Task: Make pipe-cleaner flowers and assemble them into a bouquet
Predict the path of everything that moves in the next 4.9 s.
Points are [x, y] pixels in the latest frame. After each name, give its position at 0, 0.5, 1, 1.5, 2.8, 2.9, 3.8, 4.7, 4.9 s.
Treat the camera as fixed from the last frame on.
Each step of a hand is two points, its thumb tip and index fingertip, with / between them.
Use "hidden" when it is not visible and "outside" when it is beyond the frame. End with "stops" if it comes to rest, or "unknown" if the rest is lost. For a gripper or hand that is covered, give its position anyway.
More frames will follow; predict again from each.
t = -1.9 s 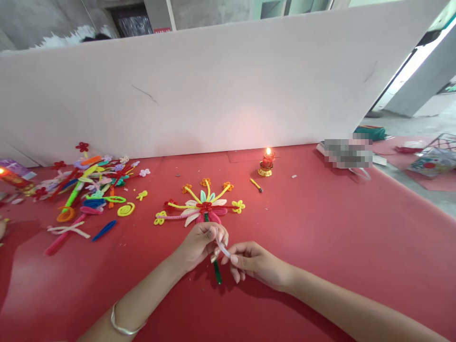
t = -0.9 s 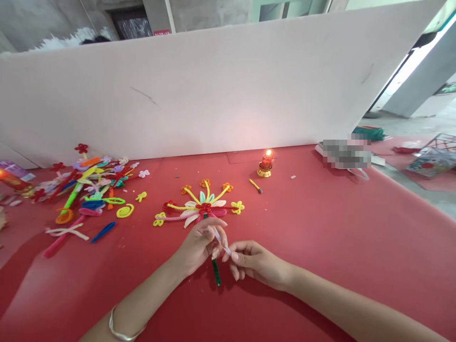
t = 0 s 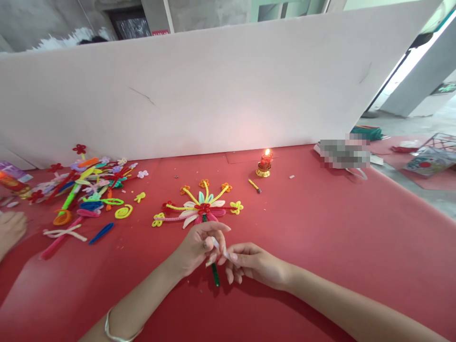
translucent white glue stick: [222, 251] [222, 252] [227, 258] [225, 254] [225, 250] [225, 251] [230, 241] [227, 249] [227, 250]
right hand: [230, 253]/[222, 265] [231, 258]/[231, 262] [231, 261]/[228, 267] [231, 271]/[237, 266] [233, 257]/[235, 264] [234, 257]/[236, 262] [237, 246]/[240, 254] [234, 258]/[238, 260] [235, 257]/[237, 266]

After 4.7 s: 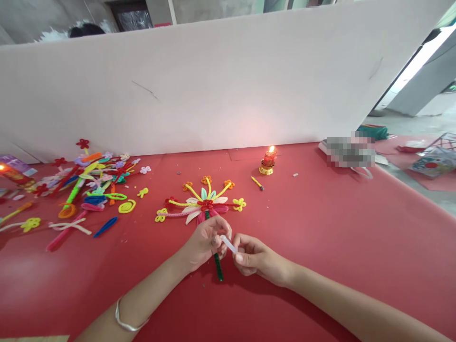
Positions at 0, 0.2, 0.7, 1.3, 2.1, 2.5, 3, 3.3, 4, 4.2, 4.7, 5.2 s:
translucent white glue stick: [229, 245] [230, 245] [230, 245] [230, 245] [228, 255] [227, 252] [226, 255] [232, 249] [229, 251] [230, 252] [231, 247] [227, 233]
left hand: [221, 239]/[226, 232] [221, 239]/[226, 232] [221, 240]/[227, 234] [222, 237]/[231, 238] [224, 235]/[233, 244] [224, 238]/[227, 244] [227, 248]/[224, 246] [222, 230]/[238, 234] [224, 245]/[232, 230] [227, 239]/[232, 239] [222, 229]/[237, 223] [213, 210]/[211, 217]
right hand: [236, 254]/[240, 256] [238, 253]/[239, 262] [236, 253]/[236, 255] [235, 257]/[238, 258] [237, 241]/[234, 241] [236, 241]/[235, 241] [230, 254]/[219, 259] [229, 257]/[219, 261] [232, 261]/[224, 273] [231, 260]/[224, 272] [233, 254]/[226, 264] [233, 242]/[234, 254]

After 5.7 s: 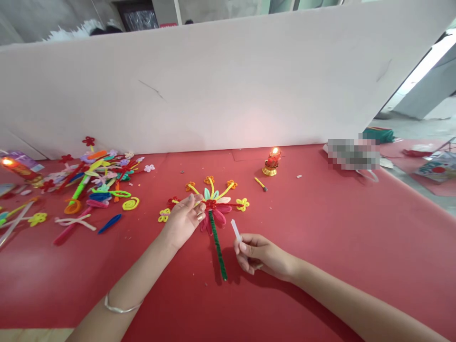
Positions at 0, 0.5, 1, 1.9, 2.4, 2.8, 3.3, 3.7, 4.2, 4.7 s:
translucent white glue stick: [237, 233] [237, 232] [236, 231] [215, 233] [220, 214] [223, 200] [186, 198] [184, 202] [172, 200] [240, 210]
pipe-cleaner flower with green stem: [211, 210] [211, 210] [211, 210] [200, 202] [199, 199] [200, 171] [178, 183] [179, 184] [181, 174] [181, 174]
left hand: [195, 196]/[200, 198] [204, 203]/[201, 210] [184, 188]/[181, 202] [171, 187]/[168, 185] [160, 182]/[158, 183] [152, 179]/[152, 185] [129, 178]/[137, 188] [143, 181]/[143, 180] [153, 183]/[153, 181] [173, 187]/[171, 207]
right hand: [238, 243]/[240, 253] [238, 242]/[239, 253] [237, 244]/[238, 254] [223, 247]/[222, 243] [215, 225]/[211, 226] [217, 209]/[217, 212] [183, 207]/[183, 205] [181, 208]/[178, 211] [170, 202]/[172, 205] [239, 221]/[235, 218]

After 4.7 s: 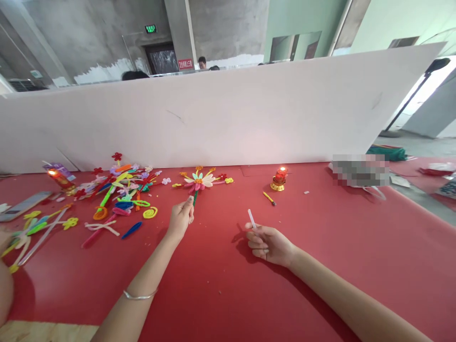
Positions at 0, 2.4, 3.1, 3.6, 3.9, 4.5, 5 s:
translucent white glue stick: [252, 220] [250, 221] [252, 221] [246, 231] [249, 226] [265, 210] [262, 210]
thick pink pipe-cleaner stem: [98, 233] [140, 213] [214, 214] [225, 222] [225, 219] [241, 226] [223, 226]
pale pink pipe-cleaner strip: [102, 226] [141, 230] [202, 244] [193, 234] stops
left hand: [192, 197]/[190, 215] [143, 206]/[137, 210] [219, 213]/[216, 211] [234, 225]/[227, 222] [232, 222]/[228, 217] [232, 240]/[230, 240] [228, 238]/[231, 236]
right hand: [252, 231]/[248, 228] [249, 236]/[247, 232] [245, 237]/[249, 232] [237, 252]/[249, 244] [239, 243]/[246, 239] [256, 219]/[254, 213] [255, 223]/[254, 218]

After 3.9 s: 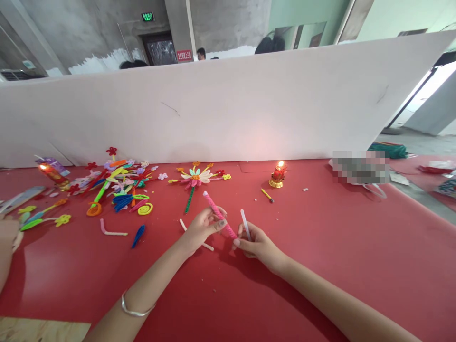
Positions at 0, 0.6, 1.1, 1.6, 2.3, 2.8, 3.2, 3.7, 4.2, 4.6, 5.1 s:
translucent white glue stick: [245, 224] [262, 208] [258, 208] [257, 210] [252, 218] [250, 220] stops
thick pink pipe-cleaner stem: [220, 217] [236, 223] [218, 224] [223, 215] stops
yellow pipe-cleaner spiral: [145, 209] [145, 209] [145, 209] [146, 208] [219, 219] [234, 232] stops
left hand: [227, 220]/[224, 215] [227, 238]/[225, 237] [224, 235]/[226, 233] [147, 205]/[140, 205] [223, 216]/[218, 216] [238, 231]/[233, 229] [238, 236]/[234, 235] [239, 238]/[233, 236] [239, 234]/[233, 233] stops
right hand: [234, 241]/[241, 237] [253, 216]/[251, 210] [251, 221]/[250, 215] [250, 221]/[251, 221] [242, 228]/[241, 225] [238, 230]/[242, 235] [239, 228]/[245, 234] stops

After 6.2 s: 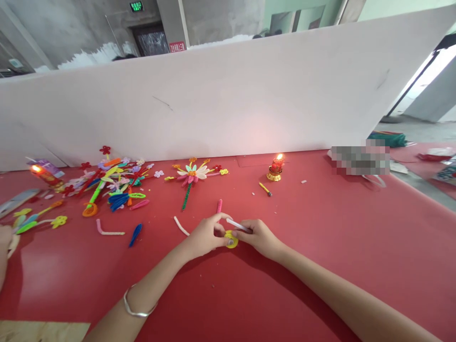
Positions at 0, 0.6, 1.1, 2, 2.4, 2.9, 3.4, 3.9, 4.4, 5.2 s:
translucent white glue stick: [237, 225] [244, 217] [242, 221] [246, 217] [247, 215] [245, 217] [249, 214] [244, 215] [280, 171] [294, 154]
yellow pipe-cleaner spiral: [231, 239] [232, 228] [230, 229] [231, 223] [231, 221] [230, 225] [232, 223] [229, 222] [217, 211] [229, 224]
left hand: [235, 240]/[232, 223] [233, 227]/[232, 233] [230, 226]/[232, 232] [238, 228]/[236, 224] [234, 222]/[234, 222] [233, 225]/[232, 233] [239, 227]/[235, 236] [235, 226]/[234, 234] [221, 214]/[219, 225] [229, 227]/[230, 231]
right hand: [232, 232]/[237, 241] [236, 223]/[238, 233] [235, 227]/[238, 235] [236, 223]/[238, 232] [237, 221]/[234, 229] [236, 223]/[237, 232] [238, 221]/[236, 230] [238, 223]/[241, 235] [287, 180]/[286, 174] [299, 151]/[294, 151]

